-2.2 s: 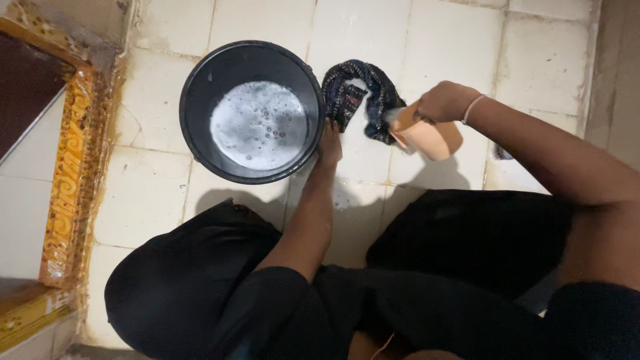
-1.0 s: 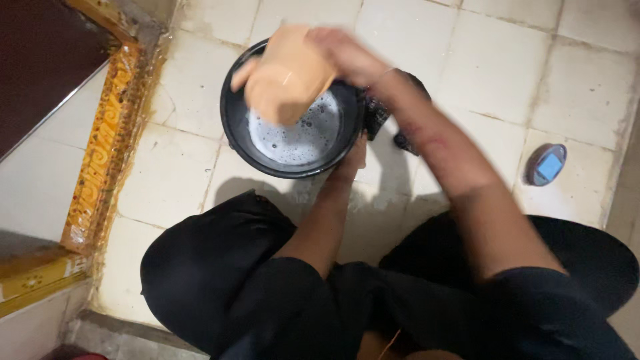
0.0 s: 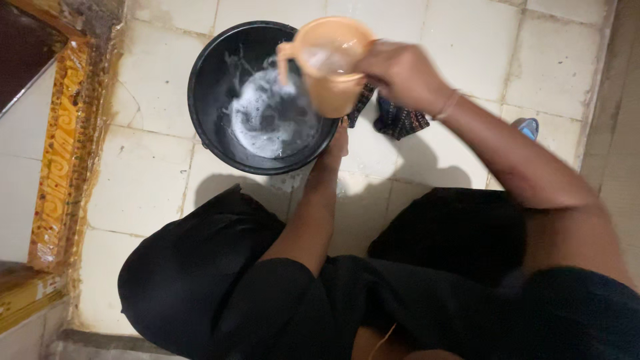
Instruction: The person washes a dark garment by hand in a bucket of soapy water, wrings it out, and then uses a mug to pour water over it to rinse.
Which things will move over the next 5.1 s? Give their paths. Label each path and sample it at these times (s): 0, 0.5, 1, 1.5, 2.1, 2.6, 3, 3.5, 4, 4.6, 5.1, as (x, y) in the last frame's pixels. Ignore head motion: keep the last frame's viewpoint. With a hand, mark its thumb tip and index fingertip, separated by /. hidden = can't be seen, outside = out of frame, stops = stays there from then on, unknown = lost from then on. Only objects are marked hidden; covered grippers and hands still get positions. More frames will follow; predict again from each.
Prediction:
peach plastic mug: (332, 68) (434, 87) (449, 134) (428, 108) (323, 70) (281, 114) (295, 87) (385, 56) (407, 77) (438, 126) (419, 113)
right hand: (362, 77)/(357, 74) (449, 87)/(444, 82) (453, 124)/(447, 119) (413, 96)/(406, 92) (342, 41)/(335, 35) (297, 113)/(297, 104) (305, 93)/(297, 93) (410, 67)/(402, 59) (423, 75)/(415, 74) (438, 111)/(430, 105) (402, 95)/(397, 95)

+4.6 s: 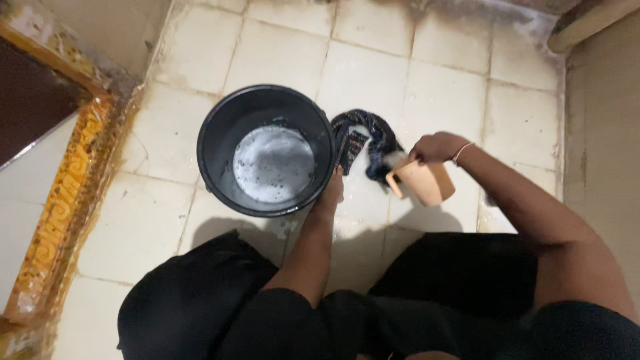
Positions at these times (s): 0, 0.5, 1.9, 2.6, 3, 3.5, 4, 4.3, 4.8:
black plastic bucket: (266, 151) (266, 151) (260, 153) (172, 171) stops
peach plastic mug: (424, 180) (407, 169) (198, 186) stops
dark patterned garment: (371, 138) (371, 138) (371, 138) (371, 138) (371, 138) (355, 146) (396, 130) (381, 122) (388, 151)
left hand: (340, 186)/(339, 160) (338, 193)/(340, 161) (327, 136)/(309, 114) (280, 130)/(253, 107) (353, 153)/(338, 122) (361, 173)/(347, 140) (403, 143)/(398, 78) (412, 102)/(402, 75) (429, 110)/(391, 64)
right hand: (421, 164)/(413, 159) (387, 150)/(383, 150) (312, 126)/(317, 102) (291, 129)/(299, 91) (375, 149)/(406, 122) (361, 148)/(359, 152) (412, 84)/(389, 107) (455, 96)/(417, 111) (380, 152)/(376, 108)

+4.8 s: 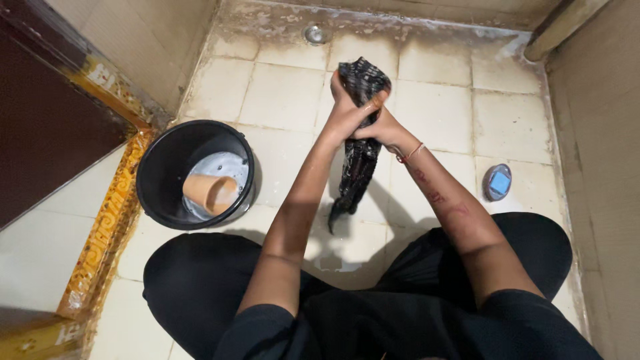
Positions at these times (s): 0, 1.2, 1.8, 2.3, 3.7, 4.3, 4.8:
dark patterned garment: (361, 135) (348, 152) (357, 136) (357, 155) (353, 168) (352, 139) (349, 144)
left hand: (380, 92)/(346, 63) (352, 103)/(344, 92) (315, 105)/(325, 48) (365, 101)/(361, 78) (297, 110)/(352, 60) (352, 92)/(344, 88) (354, 88)/(341, 80)
right hand: (354, 135)/(349, 104) (332, 139)/(332, 127) (365, 137)/(348, 128) (341, 142)/(341, 137) (367, 149)/(352, 162) (341, 138)/(340, 136) (342, 134)/(342, 129)

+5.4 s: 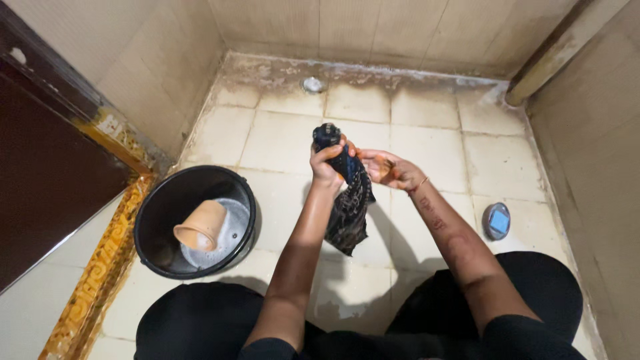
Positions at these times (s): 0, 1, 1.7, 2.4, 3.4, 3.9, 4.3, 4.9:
dark patterned garment: (348, 188) (365, 160) (361, 184) (350, 182) (348, 174) (334, 166) (337, 168) (349, 187)
left hand: (343, 150)/(342, 138) (292, 133)/(328, 112) (369, 167)/(367, 156) (351, 146)/(350, 139) (343, 137)/(346, 143) (340, 138)/(341, 148) (325, 137)/(330, 147) (330, 144)/(344, 138)
right hand: (366, 183)/(352, 155) (361, 173)/(360, 162) (349, 188)/(346, 181) (362, 181)/(352, 151) (348, 191)/(346, 183) (344, 177)/(352, 172) (341, 191)/(348, 156) (372, 183)/(332, 195)

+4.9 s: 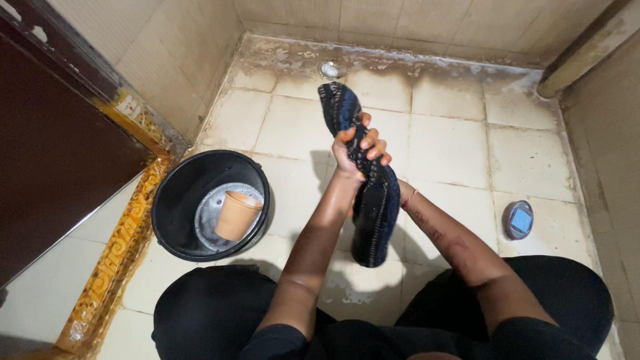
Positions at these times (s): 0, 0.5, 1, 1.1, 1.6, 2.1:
dark patterned garment: (366, 175) (357, 163) (351, 157) (355, 154) (362, 207) (362, 161)
left hand: (348, 130)/(363, 124) (342, 119)/(344, 124) (328, 118)/(337, 128) (333, 113)/(340, 123) (351, 143)/(374, 120) (352, 140)/(354, 128)
right hand: (390, 172)/(348, 183) (358, 185)/(358, 182) (349, 175)/(360, 160) (353, 174)/(359, 164) (378, 175)/(359, 192) (383, 139)/(356, 164)

